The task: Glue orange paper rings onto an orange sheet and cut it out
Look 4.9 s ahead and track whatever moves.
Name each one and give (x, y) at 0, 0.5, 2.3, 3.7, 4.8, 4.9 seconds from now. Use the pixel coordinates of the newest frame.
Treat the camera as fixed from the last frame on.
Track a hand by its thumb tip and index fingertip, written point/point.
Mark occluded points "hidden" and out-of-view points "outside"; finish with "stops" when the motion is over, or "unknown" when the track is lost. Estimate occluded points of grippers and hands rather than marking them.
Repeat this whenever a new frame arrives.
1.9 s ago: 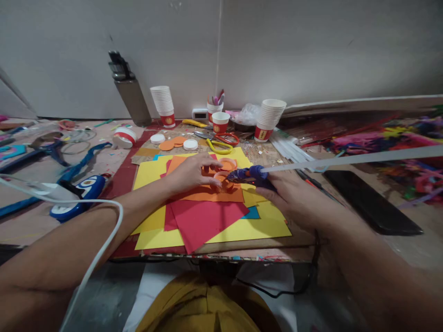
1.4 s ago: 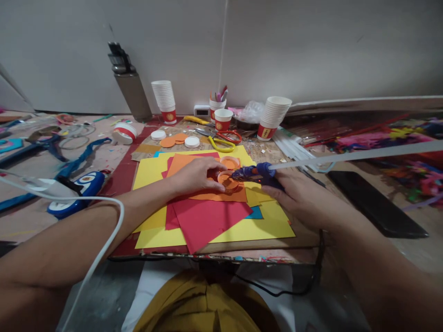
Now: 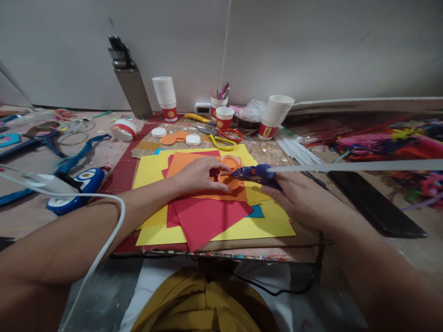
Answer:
blue hot glue gun: (257, 173) (255, 174) hidden (248, 178) stops

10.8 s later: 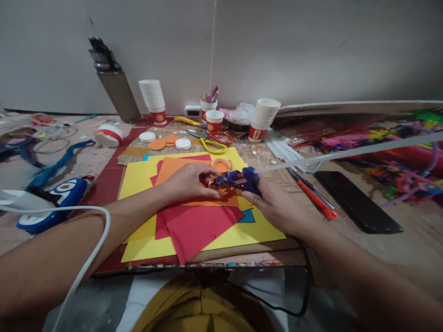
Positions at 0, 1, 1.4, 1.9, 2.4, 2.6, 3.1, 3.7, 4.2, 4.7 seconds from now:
blue hot glue gun: (240, 179) (241, 180) (240, 179) (245, 181) (244, 180) (241, 181) (244, 184) (244, 182) (250, 177) (258, 168)
left hand: (221, 197)/(220, 177) (221, 197)/(220, 177) (221, 197)/(221, 178) (221, 197)/(221, 178) (222, 197)/(220, 179) (222, 197)/(221, 181) (223, 199)/(221, 179) (221, 197)/(221, 178) (220, 192)/(221, 169) (200, 148)/(202, 146)
right hand: (243, 190)/(239, 182) (243, 192)/(237, 184) (241, 191)/(239, 185) (245, 192)/(246, 187) (244, 189)/(241, 186) (244, 191)/(243, 187) (244, 194)/(242, 193) (247, 191)/(247, 186) (250, 188)/(252, 188) (255, 180)/(252, 170)

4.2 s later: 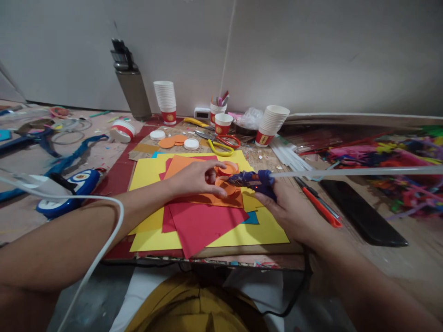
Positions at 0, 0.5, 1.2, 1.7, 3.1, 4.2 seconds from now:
blue hot glue gun: (255, 180) (265, 172) (288, 162) (267, 153) hidden hidden
left hand: (226, 193)/(227, 171) (210, 148)/(211, 147) (208, 144)/(211, 148) (209, 144)/(215, 150) (209, 135)/(236, 143) (204, 133)/(247, 148)
right hand: (256, 191)/(257, 191) (261, 183)/(258, 173) (276, 163)/(277, 167) (262, 144)/(261, 146) (242, 157)/(240, 155) (249, 155)/(244, 156)

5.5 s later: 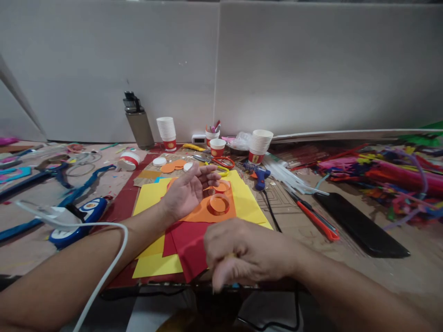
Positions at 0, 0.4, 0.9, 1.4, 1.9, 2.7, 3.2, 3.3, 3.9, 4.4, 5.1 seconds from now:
orange paper sheet: (202, 205) (202, 205) (202, 205) (202, 205) (202, 205) (200, 209) (199, 208) (197, 204) (227, 227) (229, 228) (224, 227)
larger orange paper ring: (219, 205) (219, 205) (219, 205) (219, 205) (219, 205) (219, 205) (226, 200) (223, 191) (201, 195) (197, 201) (190, 204)
smaller orange paper ring: (221, 187) (221, 187) (221, 187) (221, 187) (221, 187) (221, 187) (215, 181) (210, 175) (222, 192) (217, 194) (209, 193)
left hand: (198, 161)/(215, 168) (216, 182)/(230, 180) (221, 191)/(232, 183) (225, 199)/(233, 183) (211, 174)/(210, 178) (203, 192)/(196, 187) (197, 183)/(188, 182) (194, 179)/(188, 177) (200, 208)/(187, 206) (204, 183)/(196, 192) (209, 201)/(223, 184)
right hand: (208, 274)/(222, 277) (217, 202)/(214, 181) (224, 196)/(220, 190) (227, 197)/(224, 201) (211, 275)/(213, 286) (231, 190)/(228, 193) (240, 179)/(238, 182) (246, 176)/(244, 178) (239, 189)/(246, 196) (235, 208)/(235, 190) (231, 203)/(230, 186)

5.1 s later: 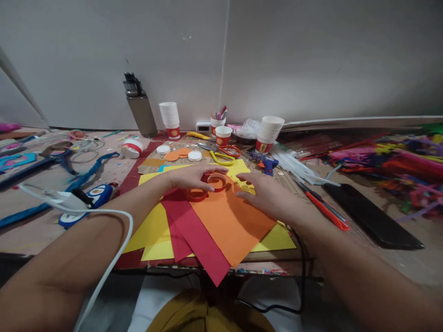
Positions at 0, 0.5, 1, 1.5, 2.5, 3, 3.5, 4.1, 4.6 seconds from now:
blue hot glue gun: (267, 163) (267, 163) (267, 163) (267, 163) (267, 163) (268, 165) (276, 148) (251, 152) (247, 156)
orange paper sheet: (233, 217) (233, 217) (233, 217) (228, 213) (228, 198) stops
left hand: (215, 189)/(230, 173) (217, 187)/(226, 170) (213, 170)/(215, 170) (212, 170)/(213, 166) (209, 177)/(216, 166) (207, 180)/(219, 164) (208, 180)/(217, 165) (206, 179)/(216, 165) (205, 181)/(217, 161)
right hand: (238, 192)/(237, 176) (236, 203)/(238, 183) (246, 207)/(251, 196) (246, 207)/(249, 194) (260, 168)/(263, 165) (262, 172)/(270, 174) (273, 166)/(272, 165) (250, 174)/(250, 158) (243, 177)/(246, 164)

